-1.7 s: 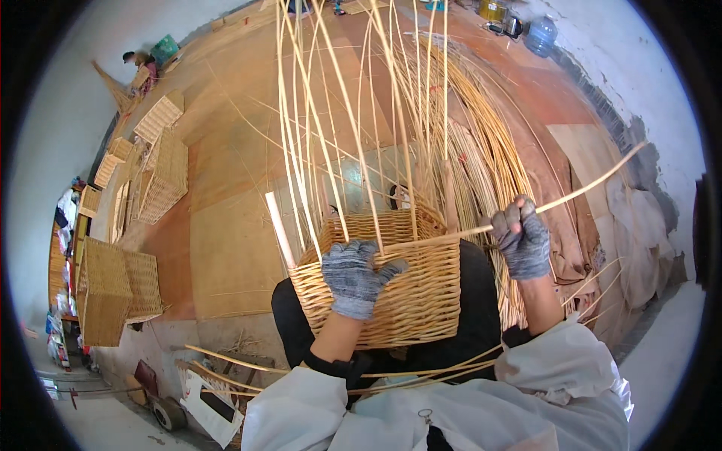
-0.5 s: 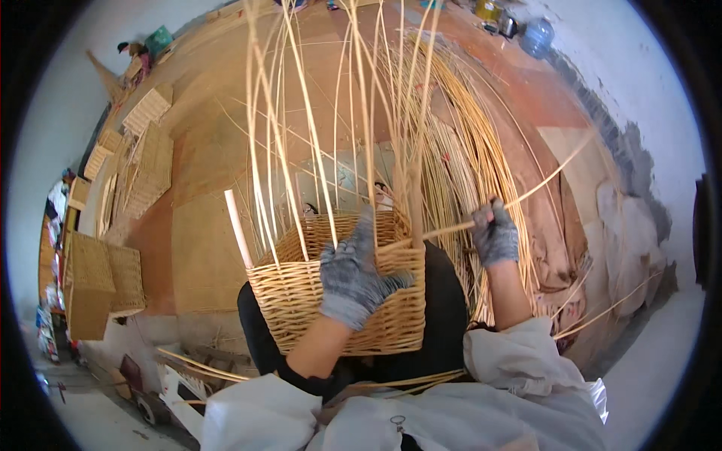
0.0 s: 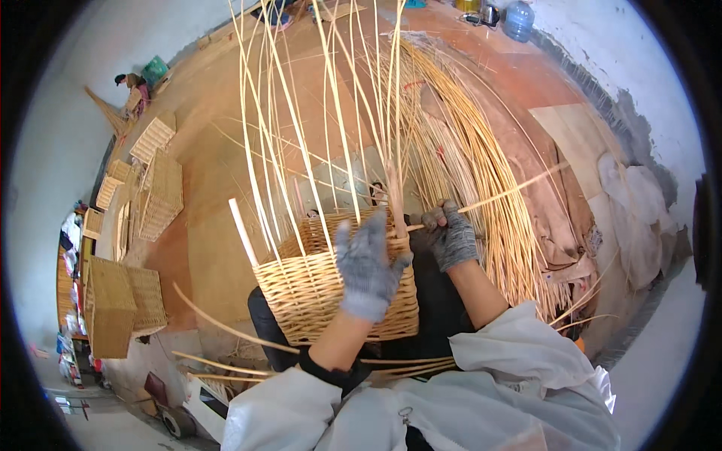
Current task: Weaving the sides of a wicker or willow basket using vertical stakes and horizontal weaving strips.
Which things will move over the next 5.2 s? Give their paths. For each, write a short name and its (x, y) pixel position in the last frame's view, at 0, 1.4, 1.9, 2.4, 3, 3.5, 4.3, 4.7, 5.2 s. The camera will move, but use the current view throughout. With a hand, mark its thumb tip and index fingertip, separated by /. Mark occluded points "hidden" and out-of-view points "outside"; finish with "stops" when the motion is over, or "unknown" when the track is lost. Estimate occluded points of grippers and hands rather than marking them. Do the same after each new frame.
unfinished wicker basket with upright stakes: (333, 282) (355, 275) (349, 279) (348, 280) (339, 279) (339, 281) (343, 280) (327, 282) (335, 267)
willow weaving strip: (463, 210) (240, 248) (268, 154) (447, 159) (422, 122) (382, 122) (429, 61) (576, 76) (421, 210)
left hand: (404, 258)/(385, 221) (349, 255)/(350, 261) (310, 183)/(303, 177) (397, 163)/(390, 148) (373, 249)/(376, 216) (381, 249)/(381, 217) (383, 258)/(348, 224) (422, 242)/(400, 204) (422, 238)/(424, 238)
right hand: (448, 203)/(440, 208) (380, 220)/(384, 216) (376, 236)/(393, 222) (397, 211)/(407, 196) (402, 191)/(395, 198) (391, 135)/(380, 137) (430, 48)/(419, 65) (599, 65)/(580, 90) (631, 305)/(622, 293)

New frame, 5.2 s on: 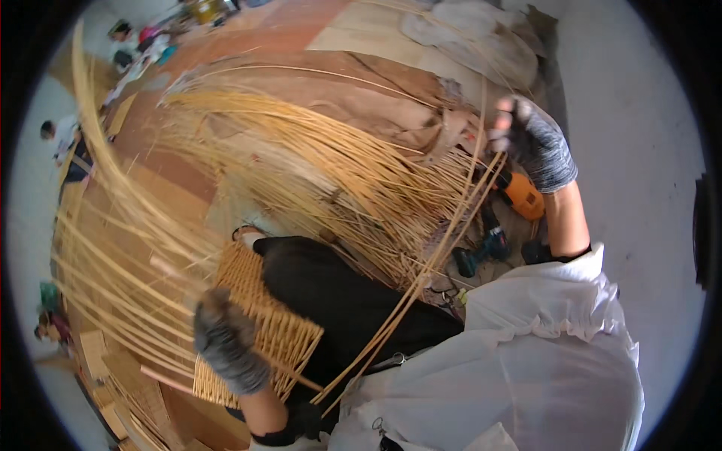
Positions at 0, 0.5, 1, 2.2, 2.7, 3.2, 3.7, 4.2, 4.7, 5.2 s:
unfinished wicker basket with upright stakes: (254, 327) (254, 327) (254, 327) (254, 327) (254, 327) (254, 327) (265, 328) (262, 329) (259, 336) (249, 342)
willow weaving strip: (192, 276) (223, 321) (222, 335) (259, 278) (260, 297) (212, 339) (281, 176) (270, 185) (228, 161) (299, 172)
purple-handled pruning shears: (442, 297) (442, 297) hidden (402, 290) (351, 290) (392, 180) hidden hidden hidden (404, 171)
left hand: (207, 299)/(221, 288) (249, 307)/(230, 291) (250, 320)/(242, 319) (253, 298)/(248, 291) (238, 321)/(230, 317) (234, 327)/(229, 327) (220, 345)/(205, 339) (214, 341)/(194, 335) (219, 295)/(225, 299) (246, 300)/(205, 298)
right hand: (520, 129)/(499, 125) (473, 302)/(476, 300) (432, 286)/(434, 280) (411, 335)/(398, 307) (345, 338)/(348, 310) (379, 215)/(390, 194) (206, 233)/(208, 231) (211, 244)/(210, 244) (161, 200)/(165, 195) (255, 189)/(257, 191)

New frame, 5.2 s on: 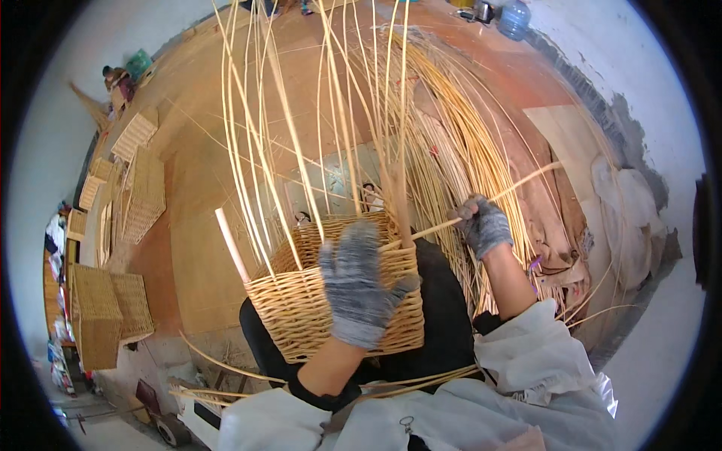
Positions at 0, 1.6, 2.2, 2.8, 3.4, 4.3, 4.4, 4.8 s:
unfinished wicker basket with upright stakes: (333, 293) (346, 301) (344, 296) (331, 304) (325, 303) (334, 302) (327, 308) (315, 310)
willow weaving strip: (479, 206) (279, 280) (437, 154) (434, 147) (434, 147) hidden hidden hidden
willow weaving strip: hidden hidden hidden (367, 385) (445, 241) (459, 199) (394, 127) (290, 91)
left hand: (411, 276)/(371, 239) (281, 274)/(282, 279) (449, 179)/(446, 160) (320, 391)/(322, 383) (305, 298)/(290, 277) (355, 262)/(342, 264) (348, 260)/(337, 267) (326, 240)/(323, 257)
right hand: (473, 199)/(477, 203) (397, 253)/(391, 230) (387, 230)/(400, 221) (408, 399)/(401, 383) (451, 235)/(445, 239) (438, 198)/(437, 196) (381, 162)/(381, 148) (296, 123)/(297, 87)

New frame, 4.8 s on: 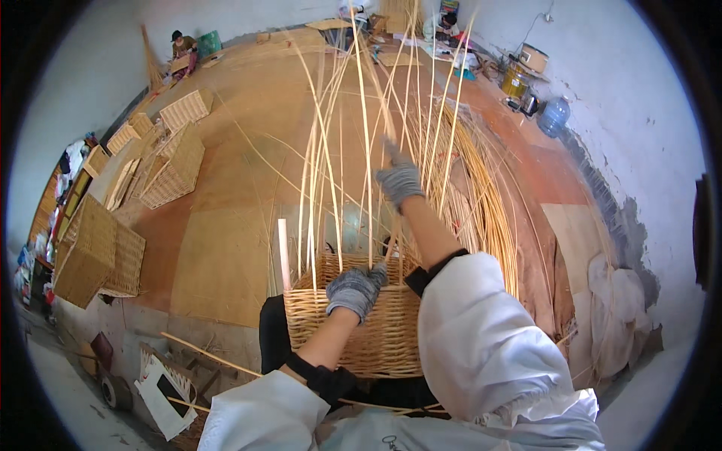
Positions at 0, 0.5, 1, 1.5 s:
unfinished wicker basket with upright stakes: (352, 318) (374, 321) (376, 329) (363, 322)
willow weaving strip: (391, 141) (536, 258) (521, 282) (506, 264)
willow weaving strip: hidden hidden (389, 411) (356, 389)
left hand: (381, 264)/(369, 279) (407, 278)/(375, 282) (414, 285)/(380, 280) (324, 393)/(337, 387)
right hand: (385, 167)/(393, 139) (522, 244)/(516, 249) (494, 269)/(489, 273) (441, 400)/(424, 399)

